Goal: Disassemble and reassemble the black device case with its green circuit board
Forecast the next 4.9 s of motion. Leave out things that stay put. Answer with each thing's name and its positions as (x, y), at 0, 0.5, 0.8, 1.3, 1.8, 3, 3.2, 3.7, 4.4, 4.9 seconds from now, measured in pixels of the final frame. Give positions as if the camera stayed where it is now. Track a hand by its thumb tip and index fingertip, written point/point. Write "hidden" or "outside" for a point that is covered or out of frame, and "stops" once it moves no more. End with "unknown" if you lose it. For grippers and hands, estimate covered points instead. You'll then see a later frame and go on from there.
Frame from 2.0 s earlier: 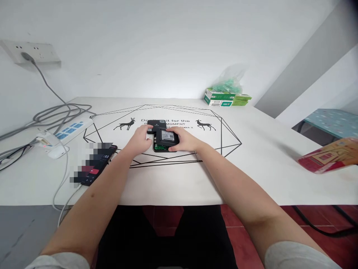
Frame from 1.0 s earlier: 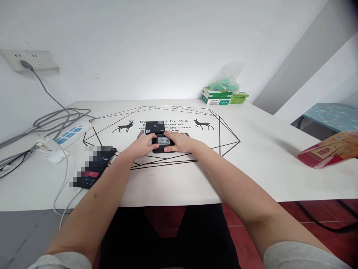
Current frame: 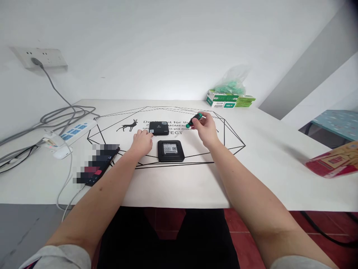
green and black screwdriver: (193, 121) (180, 128) (177, 130) (181, 129) (183, 130) (177, 131) (176, 131) (180, 134) (183, 131) (185, 129)
left hand: (150, 140)/(153, 138) (152, 140)/(154, 138) (152, 140)/(154, 138) (152, 140)/(156, 137) (154, 138)/(161, 141) (145, 137)/(152, 134) (146, 137)/(152, 135) (163, 145)/(165, 140) (162, 149)/(166, 139) (166, 154)/(165, 141)
right hand: (191, 119)/(195, 116) (178, 128)/(184, 126) (175, 132)/(181, 128) (181, 128)/(186, 126) (184, 128)/(186, 126) (176, 133)/(182, 128) (177, 133)/(181, 128) (183, 132)/(182, 128) (184, 129)/(185, 126) (187, 127)/(189, 125)

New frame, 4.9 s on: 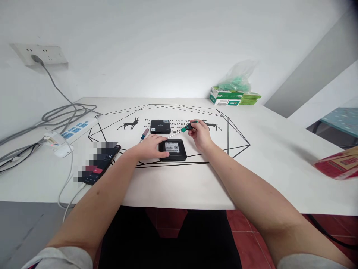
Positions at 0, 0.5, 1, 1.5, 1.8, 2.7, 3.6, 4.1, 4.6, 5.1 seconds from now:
green and black screwdriver: (188, 127) (189, 126) (179, 131) (175, 134) (180, 129) (195, 125) (198, 124) (202, 124) (200, 123) (195, 124)
left hand: (169, 153)/(167, 139) (168, 161)/(166, 139) (144, 136)/(150, 131) (147, 138)/(153, 133) (152, 139)/(155, 133) (165, 160)/(166, 134) (176, 160)/(178, 141) stops
right hand: (190, 125)/(192, 123) (191, 124)/(194, 123) (178, 132)/(183, 129) (174, 136)/(179, 131) (180, 129)/(185, 126) (197, 123)/(198, 121) (200, 121)/(202, 118) (202, 120)/(205, 117) (200, 120)/(202, 117) (196, 120)/(199, 118)

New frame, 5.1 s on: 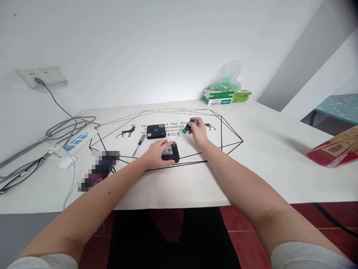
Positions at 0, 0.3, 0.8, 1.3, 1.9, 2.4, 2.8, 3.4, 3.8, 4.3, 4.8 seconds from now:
green and black screwdriver: (188, 126) (188, 127) (188, 127) (192, 124) (187, 122) (184, 125) (180, 127) (183, 127) (179, 129) stops
left hand: (173, 162)/(173, 143) (173, 162)/(173, 143) (172, 164)/(173, 145) (170, 165)/(172, 144) (175, 169)/(176, 147) (176, 169)/(177, 147) (168, 172)/(166, 143) (165, 172)/(162, 142) stops
right hand: (188, 123)/(191, 120) (189, 123)/(192, 120) (189, 124)/(191, 121) (192, 119)/(196, 117) (185, 120)/(187, 111) (183, 125)/(182, 115) (177, 129)/(174, 120) (176, 127)/(183, 121) (182, 127)/(177, 120) (183, 124)/(176, 121) (175, 128)/(182, 123)

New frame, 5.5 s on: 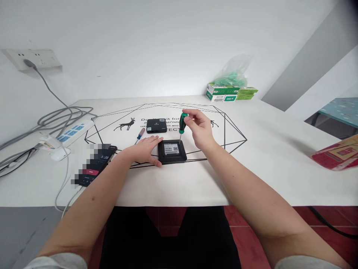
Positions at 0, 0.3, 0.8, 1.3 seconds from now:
right hand: (183, 117)/(182, 113) (178, 122)/(186, 117) (182, 122)/(183, 116) (176, 125)/(182, 117)

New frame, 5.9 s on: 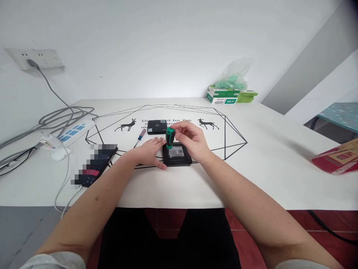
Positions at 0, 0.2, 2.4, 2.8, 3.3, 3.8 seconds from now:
green and black screwdriver: (169, 137) (170, 137) (174, 133) (180, 126) (177, 128) (178, 130)
right hand: (174, 134)/(170, 130) (172, 135)/(172, 129) (172, 133)/(174, 123) (178, 124)/(181, 117) (174, 129)/(177, 120) (175, 128)/(178, 121)

